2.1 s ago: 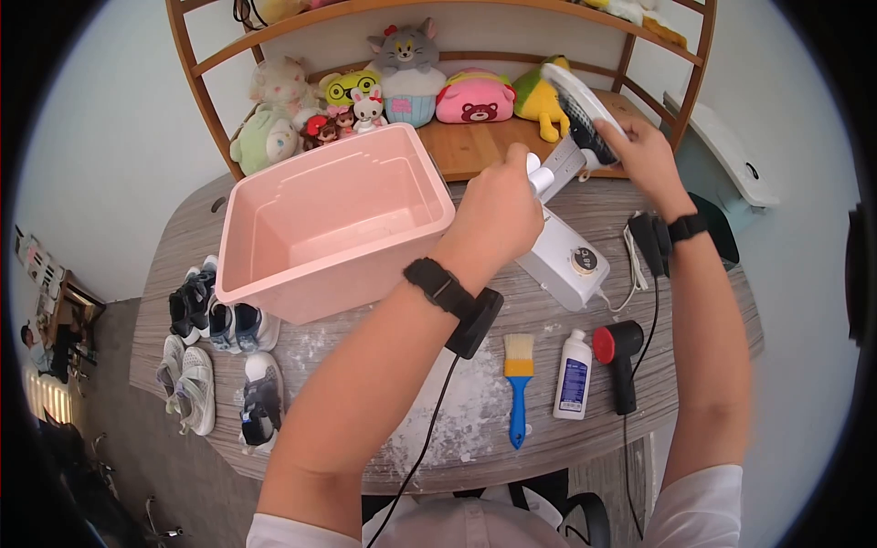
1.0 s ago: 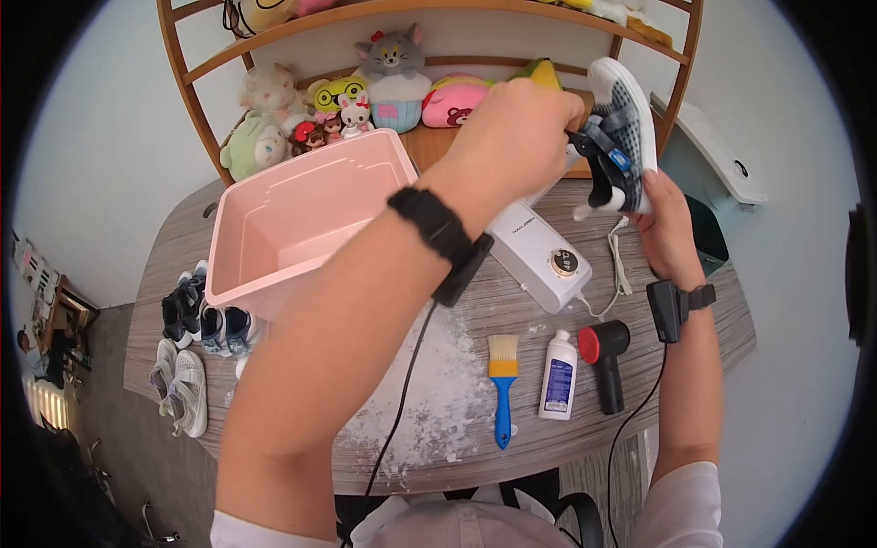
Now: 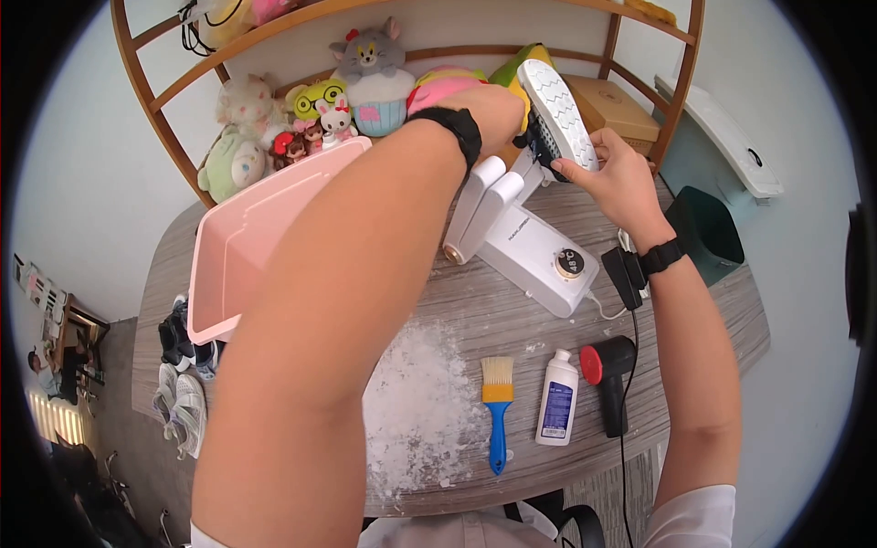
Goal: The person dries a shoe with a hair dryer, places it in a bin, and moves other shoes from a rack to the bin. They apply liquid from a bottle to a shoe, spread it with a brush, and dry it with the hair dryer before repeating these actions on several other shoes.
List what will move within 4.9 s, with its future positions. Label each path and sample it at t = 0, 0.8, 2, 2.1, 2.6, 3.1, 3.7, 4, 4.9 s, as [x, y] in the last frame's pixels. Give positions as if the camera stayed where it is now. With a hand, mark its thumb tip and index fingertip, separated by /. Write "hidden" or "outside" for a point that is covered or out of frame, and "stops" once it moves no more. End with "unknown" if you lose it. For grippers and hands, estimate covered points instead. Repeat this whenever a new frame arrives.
dark mesh child's shoe with white sole: [555, 118] [598, 143] stops
dark mesh child's shoe with white sole: hidden hidden [223, 450] [235, 462] [572, 207] [502, 121] [498, 134] [500, 144] [502, 149]
left hand: [491, 130]/[498, 131] [499, 190]/[517, 154] [233, 459]/[227, 450] [238, 476]/[234, 471] [448, 181]/[464, 166] [458, 107]/[466, 107] [457, 142]/[457, 143] [375, 125]/[366, 111] [190, 454]/[180, 438]
right hand: [556, 166]/[589, 152] [580, 200]/[627, 185] [399, 502]/[379, 442] [374, 509]/[354, 435] [539, 245]/[555, 188] [479, 162]/[535, 131] [474, 169]/[526, 145] [499, 218]/[544, 178] [534, 468]/[533, 448]

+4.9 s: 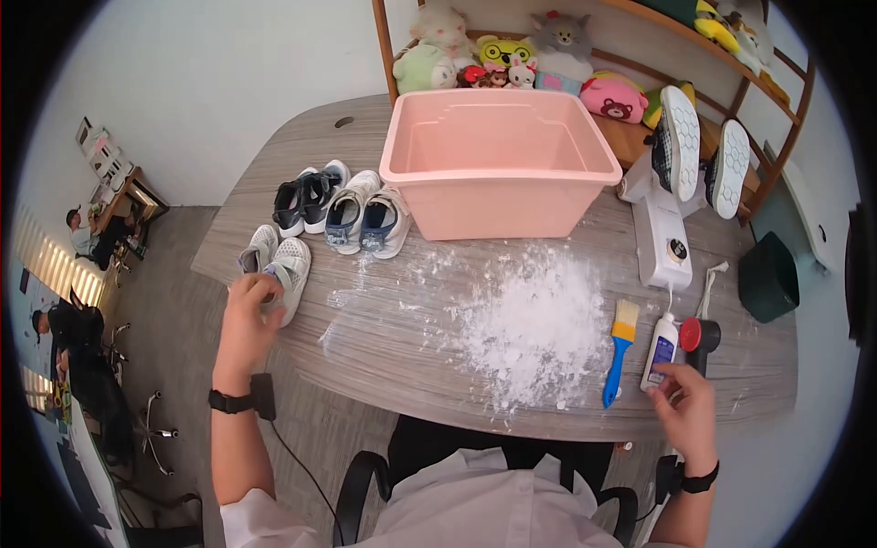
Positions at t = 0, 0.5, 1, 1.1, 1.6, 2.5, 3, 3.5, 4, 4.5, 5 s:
white sneaker with navy lining: [386, 222] [386, 222] [386, 222] [386, 222] [386, 222] [386, 222] [386, 222] [386, 222] [386, 222] [386, 222] [393, 243]
left hand: [279, 315]/[279, 292] [383, 258]/[388, 217] [383, 297]/[388, 250] [388, 298]/[394, 250] [392, 303]/[396, 254] [68, 197]/[57, 155] [62, 216]/[54, 174] [54, 223]/[52, 182] [43, 255]/[41, 214] [243, 284]/[240, 218] [381, 284]/[386, 255]

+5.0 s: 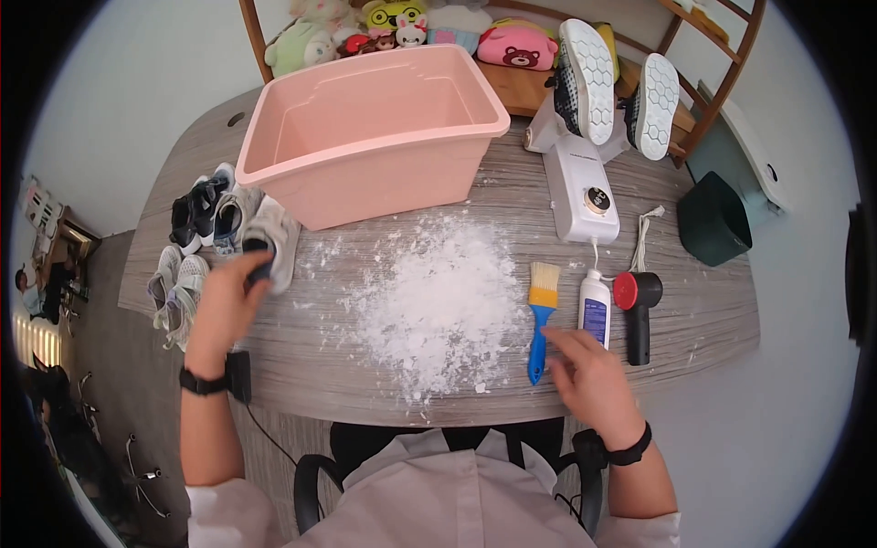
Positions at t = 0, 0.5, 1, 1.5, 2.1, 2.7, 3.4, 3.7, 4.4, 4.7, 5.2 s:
white sneaker with navy lining: [270, 244] [361, 305] [449, 278] [456, 274] [457, 270] [455, 283] [451, 275] stops
blue-handled paintbrush: [541, 316] [530, 318] [540, 243] [518, 280] [527, 276] [540, 262] [550, 256] [536, 258] [532, 258] [542, 258] [552, 257]
left hand: [266, 289]/[265, 258] [350, 365]/[337, 351] [419, 299]/[409, 288] [428, 323]/[425, 308] [428, 323]/[429, 306] [425, 323]/[426, 307] [414, 305]/[411, 291] stops
right hand: [555, 360]/[552, 330] [528, 346]/[520, 302] [535, 249]/[526, 238] [535, 258]/[518, 267] [537, 260]/[528, 264] [546, 239]/[541, 246] [552, 237]/[548, 242] [537, 244]/[534, 248] [538, 242]/[533, 247] [548, 240]/[543, 247] [554, 236]/[550, 247]

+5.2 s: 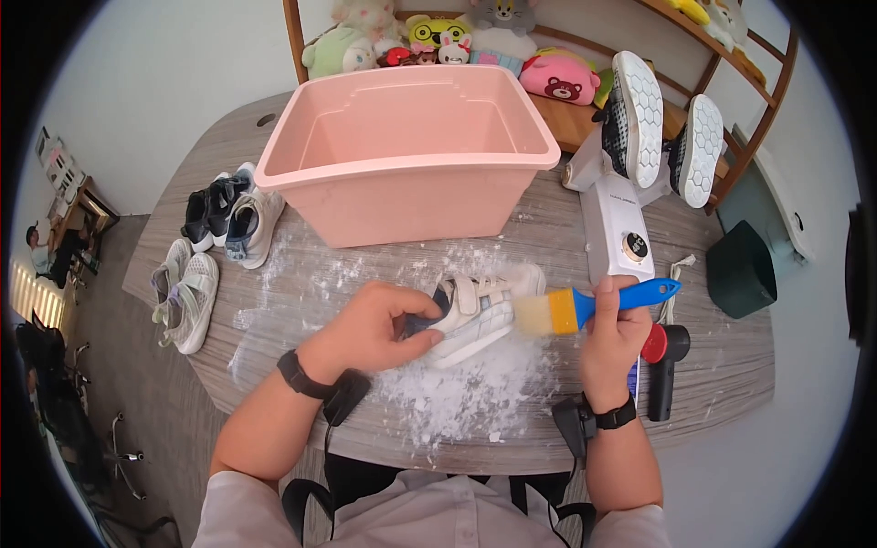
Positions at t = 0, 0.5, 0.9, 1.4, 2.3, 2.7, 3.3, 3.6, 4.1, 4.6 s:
blue-handled paintbrush: [591, 306] [562, 321] [581, 310] [573, 314] [601, 299] [572, 328] [547, 346] [548, 341] [545, 341] [530, 350]
left hand: [433, 337]/[431, 325] [435, 338]/[433, 325] [432, 336]/[430, 324] [433, 336]/[431, 323] [432, 343]/[439, 326] [430, 347]/[439, 328] [441, 361]/[446, 340] [433, 360]/[440, 335] [436, 373]/[449, 336] [437, 377]/[454, 339]
right hand: [596, 283]/[589, 294] [566, 289]/[572, 304] [578, 283]/[586, 296] [573, 290]/[581, 303] [612, 270]/[610, 291] [582, 300]/[585, 314] [548, 324]/[559, 333] [549, 323]/[556, 333] [542, 330]/[545, 331] [531, 341]/[532, 341]

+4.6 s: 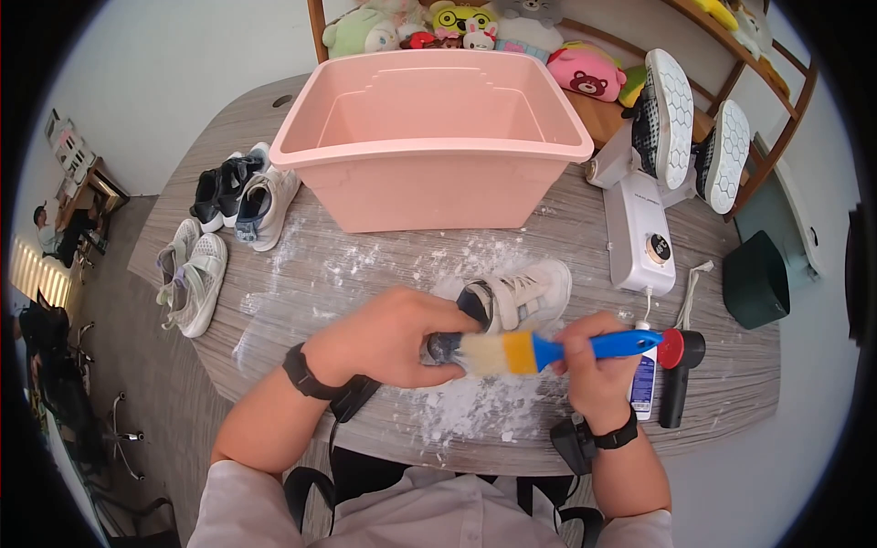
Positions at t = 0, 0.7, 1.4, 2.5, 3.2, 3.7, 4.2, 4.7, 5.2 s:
white sneaker with navy lining: [504, 307] [501, 306] [509, 311] [501, 308] [493, 312] [496, 311] [489, 310] [489, 317] [488, 325]
blue-handled paintbrush: [554, 351] [546, 354] [555, 359] [574, 334] [620, 308] [623, 315] [597, 335] [622, 320] [589, 345]
left hand: [454, 374]/[474, 335] [437, 368]/[462, 328] [446, 368]/[476, 337] [457, 352]/[447, 333] [444, 341]/[443, 321] [463, 331]/[468, 307] [448, 329]/[457, 306] [453, 340]/[455, 307] [455, 342]/[449, 315]
right hand: [556, 341]/[556, 341] [559, 325]/[558, 339] [567, 327]/[563, 345] [576, 305]/[575, 322] [634, 270]/[624, 297] [626, 278]/[617, 304] [609, 289]/[603, 316] [632, 280]/[622, 305] [587, 305]/[586, 329]

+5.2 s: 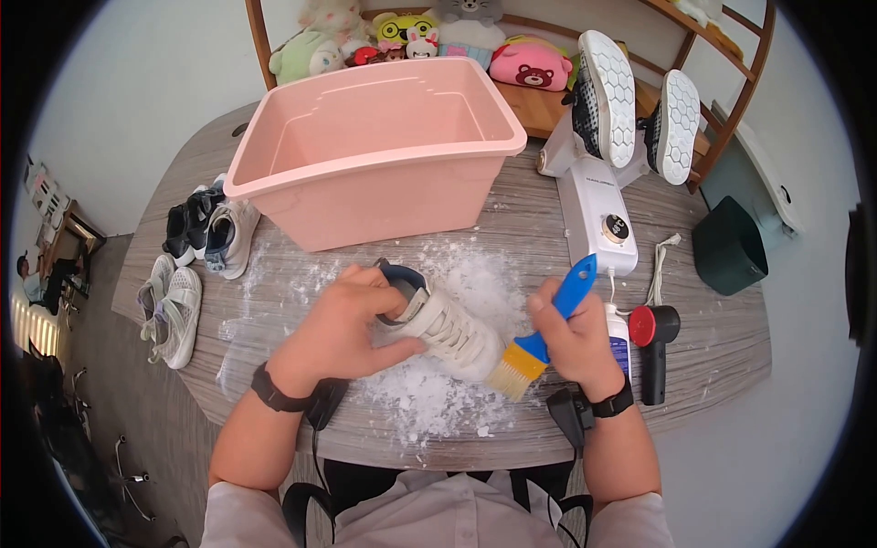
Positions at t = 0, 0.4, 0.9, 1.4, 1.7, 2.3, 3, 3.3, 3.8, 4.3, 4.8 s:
white sneaker with navy lining: [443, 325] [442, 328] [442, 335] [435, 338] [440, 344] stops
blue-handled paintbrush: [545, 333] [546, 334] [559, 318] [539, 343] [537, 342] [536, 322] [533, 317] [532, 332] [536, 304] [523, 340] [537, 350]
left hand: [413, 344]/[403, 319] [414, 345]/[406, 320] [413, 350]/[410, 322] [413, 346]/[409, 326] [412, 346]/[412, 326] [410, 346]/[419, 315] [414, 345]/[427, 301] [415, 345]/[428, 303] [415, 345]/[428, 301] [416, 346]/[429, 307] [428, 355]/[437, 319]
right hand: [537, 293]/[541, 317] [540, 292]/[546, 321] [557, 275]/[554, 305] [537, 291]/[536, 319] [536, 291]/[535, 319] [537, 277]/[536, 307] [546, 263]/[540, 298] [543, 274]/[537, 305] [545, 269]/[537, 297] [520, 306]/[524, 321] [524, 322]/[537, 324]

